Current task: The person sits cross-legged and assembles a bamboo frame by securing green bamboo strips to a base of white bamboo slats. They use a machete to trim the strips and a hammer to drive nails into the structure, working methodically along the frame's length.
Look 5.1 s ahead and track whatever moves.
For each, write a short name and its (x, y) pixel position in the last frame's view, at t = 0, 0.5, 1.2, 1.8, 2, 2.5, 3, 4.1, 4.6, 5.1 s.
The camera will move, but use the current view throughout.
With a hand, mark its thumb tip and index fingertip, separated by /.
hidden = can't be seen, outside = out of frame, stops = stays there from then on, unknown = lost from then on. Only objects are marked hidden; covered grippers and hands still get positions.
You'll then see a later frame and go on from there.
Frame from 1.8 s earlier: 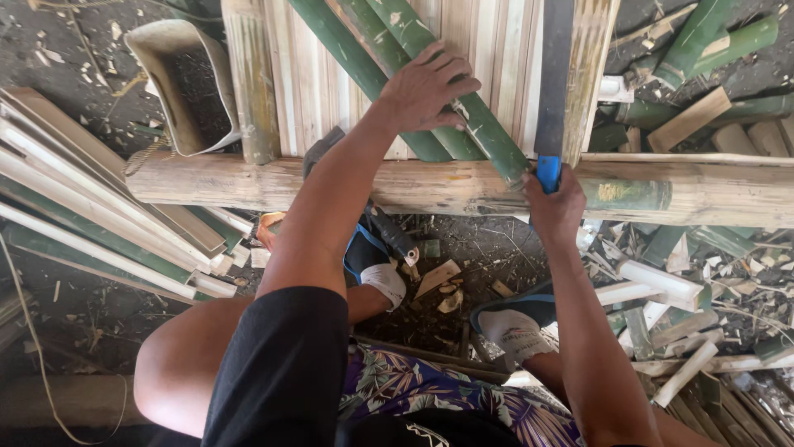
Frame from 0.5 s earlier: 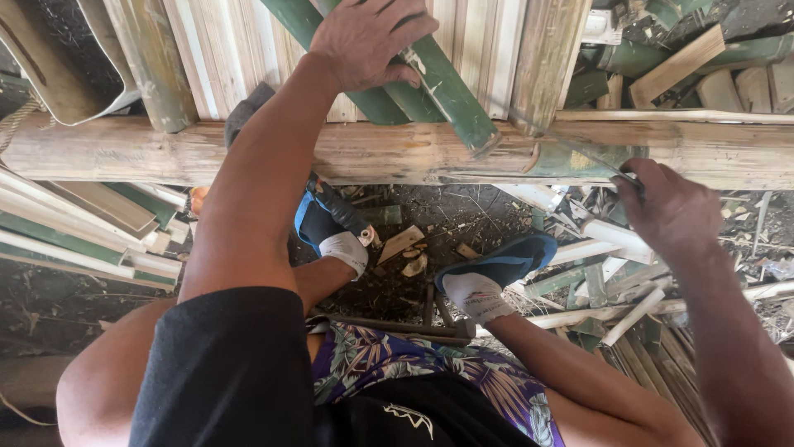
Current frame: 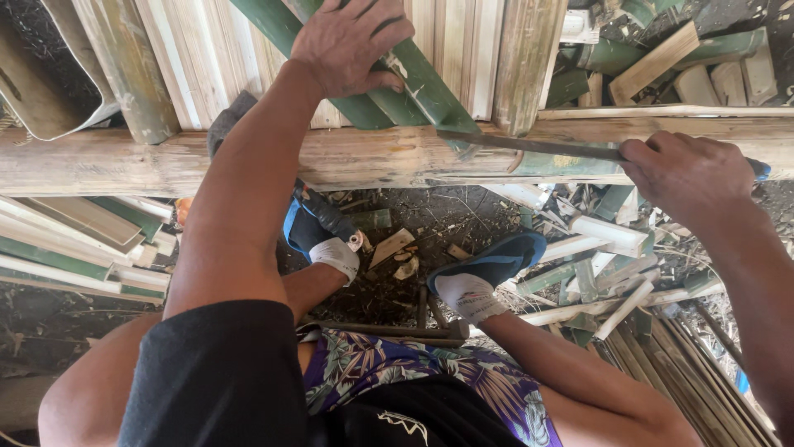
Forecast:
machete with blue handle: (583, 150) (577, 147) (671, 150) (663, 173) (653, 164) (594, 138) (700, 180) (616, 114) (588, 118) (578, 113)
green bamboo strip with white scuffs: (395, 45) (393, 46) (401, 42) (496, 257) (497, 265) (500, 268) (499, 266) (502, 259) (360, 8) outside
left hand: (397, 86)/(405, 29) (396, 89)/(405, 31) (401, 85)/(414, 26) (533, 232)/(526, 199) (529, 239)/(523, 210) (530, 242)/(524, 214) (526, 240)/(520, 214) (533, 243)/(514, 204) (380, 72)/(437, 52) (357, 58)/(389, 20)
right hand: (625, 166)/(637, 157) (609, 163)/(623, 152) (707, 169)/(723, 168) (614, 256)/(640, 244) (622, 257)/(652, 245) (580, 214)/(603, 208) (621, 245)/(662, 238) (588, 207)/(600, 209) (590, 188)/(622, 160) (417, 111)/(436, 66)

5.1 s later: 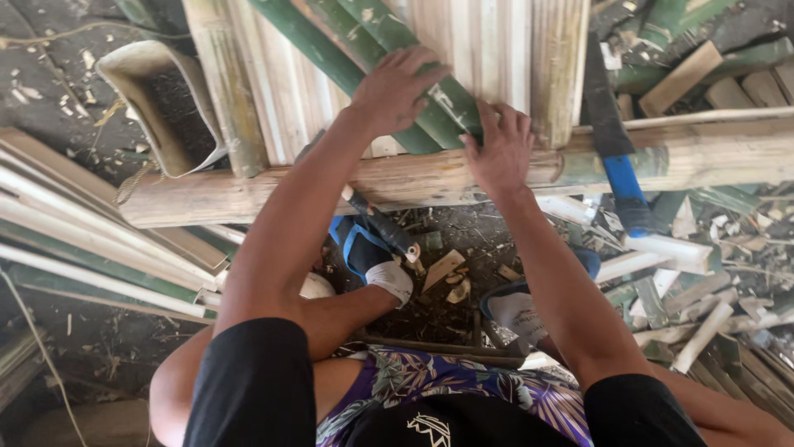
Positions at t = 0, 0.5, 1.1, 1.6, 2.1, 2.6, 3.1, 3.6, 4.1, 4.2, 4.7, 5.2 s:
claw hammer: (362, 206) (362, 206) (387, 194) (592, 182) (577, 170) (553, 161) (573, 150) (547, 160) (585, 144) (547, 173) (535, 162) (491, 116)
green bamboo strip with white scuffs: (403, 47) (396, 49) (415, 66) (429, 67) (434, 59) (433, 59) (428, 61) (425, 58) (429, 63) (427, 58) (414, 32) (414, 32)
left hand: (415, 98)/(442, 66) (205, 135)/(206, 135) (207, 117)/(200, 117) (500, 126)/(498, 123) (511, 145)/(509, 143) (510, 145)/(509, 139) (506, 147)/(513, 113) (485, 137)/(515, 112) (484, 137)/(518, 89) (486, 141)/(517, 83) (341, 78)/(354, 74) (225, 127)/(224, 122)
right hand: (465, 141)/(482, 102) (461, 137)/(468, 99) (397, 223)/(397, 193) (584, 222)/(599, 186) (577, 208)/(593, 158) (562, 198)/(574, 145) (567, 194)/(582, 145) (553, 200)/(562, 151) (564, 198)/(593, 159) (544, 212)/(555, 166) (528, 200)/(542, 151) (480, 156)/(493, 103)

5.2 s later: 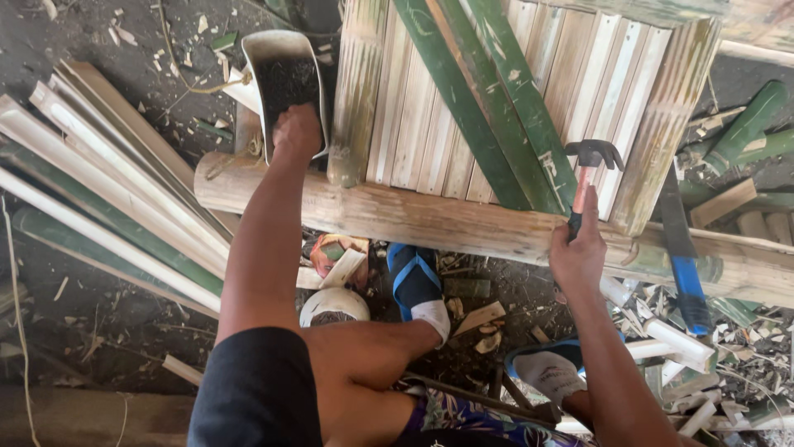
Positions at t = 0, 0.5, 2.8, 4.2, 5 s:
claw hammer: (583, 192) (557, 52) (538, 26) (521, 13) (511, 73)
left hand: (310, 123)/(309, 118) (311, 39)/(309, 38) outside (483, 80)/(502, 55) (424, 97)/(440, 85)
right hand: (565, 225)/(596, 184) (547, 83)/(562, 34) (549, 62)/(546, 10) (536, 26)/(544, 26) (513, 87)/(511, 97)

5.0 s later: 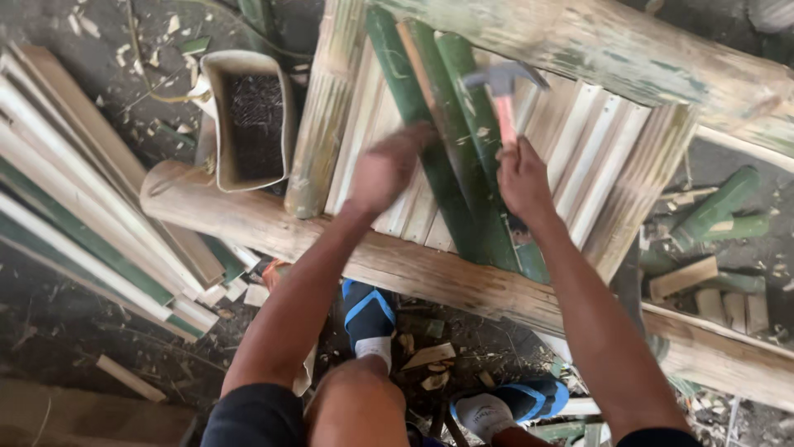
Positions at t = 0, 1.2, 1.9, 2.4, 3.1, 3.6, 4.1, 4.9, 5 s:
claw hammer: (507, 130) (533, 151) (526, 100) (505, 83) (525, 72) (465, 153) (414, 176) (420, 197) (419, 194)
long green bamboo strip: hidden hidden hidden hidden hidden hidden (97, 213) (90, 211) (57, 227)
left hand: (412, 142)/(431, 133) (445, 42)/(446, 28) (474, 44)/(474, 32) (465, 50)/(466, 40) (427, 53)/(438, 12) (389, 92)/(399, 66) (187, 286)/(169, 280) (120, 322)/(120, 318) (60, 342)/(66, 336)
right hand: (508, 146)/(504, 154) (525, 163)/(513, 174) (521, 140)/(541, 88) (506, 135)/(516, 77) (516, 129)/(532, 80) (453, 180)/(453, 168) (391, 250)/(391, 220) (404, 292)/(403, 260) (407, 292)/(405, 262)

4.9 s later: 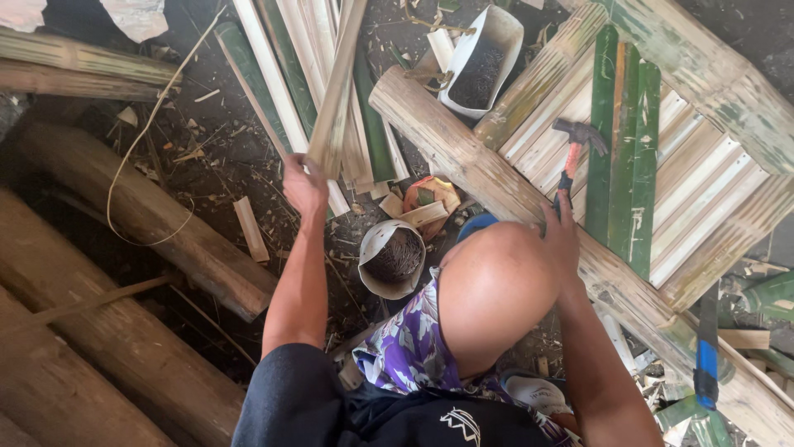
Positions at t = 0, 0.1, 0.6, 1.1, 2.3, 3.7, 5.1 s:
machete with blue handle: (707, 333) (707, 333) (707, 333) (707, 333) outside (731, 379) (756, 306)
claw hammer: (569, 168) (569, 165) (583, 159) stops
long green bamboo strip: (337, 68) (329, 63) (446, 109) (744, 181) (615, 366) (623, 361) (702, 225)
left hand: (306, 160)/(304, 158) (281, 145)/(281, 145) outside (756, 150)/(763, 148) (638, 375)/(643, 361) (650, 376)/(652, 341) (677, 256)/(726, 240)
right hand: (532, 231)/(542, 206) (535, 232)/(543, 208) (663, 242)/(725, 212) (679, 330)/(694, 333) outside (678, 404)/(689, 414) (711, 319)/(727, 323)

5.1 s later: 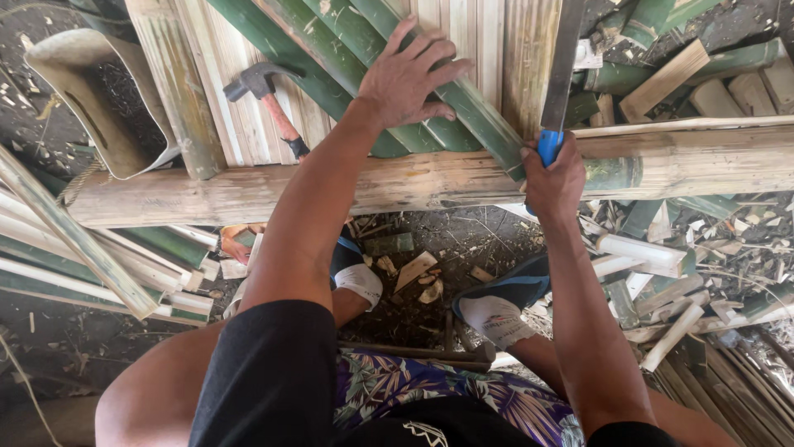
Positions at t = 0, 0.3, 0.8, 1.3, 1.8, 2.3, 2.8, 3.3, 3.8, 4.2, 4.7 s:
machete with blue handle: (558, 87) (562, 88) (619, 172) (638, 182) (627, 178) (653, 191) (682, 205) (611, 170) outside (644, 178) (615, 166)
long green bamboo strip: (437, 72) (440, 72) (442, 85) (440, 87) (442, 85) (442, 92) (508, 266) (507, 269) (507, 265) stops
left hand: (450, 120)/(469, 60) (453, 115)/(468, 53) (446, 116)/(455, 65) (442, 117)/(454, 66) (443, 119)/(453, 69) (448, 123)/(473, 74) (540, 257)/(533, 232) (540, 260)/(530, 234) (532, 261)/(526, 234) stops
right hand: (527, 148)/(545, 135) (530, 151)/(545, 138) (671, 197)/(682, 192) (683, 202)/(695, 189) (675, 201)/(675, 181) unknown

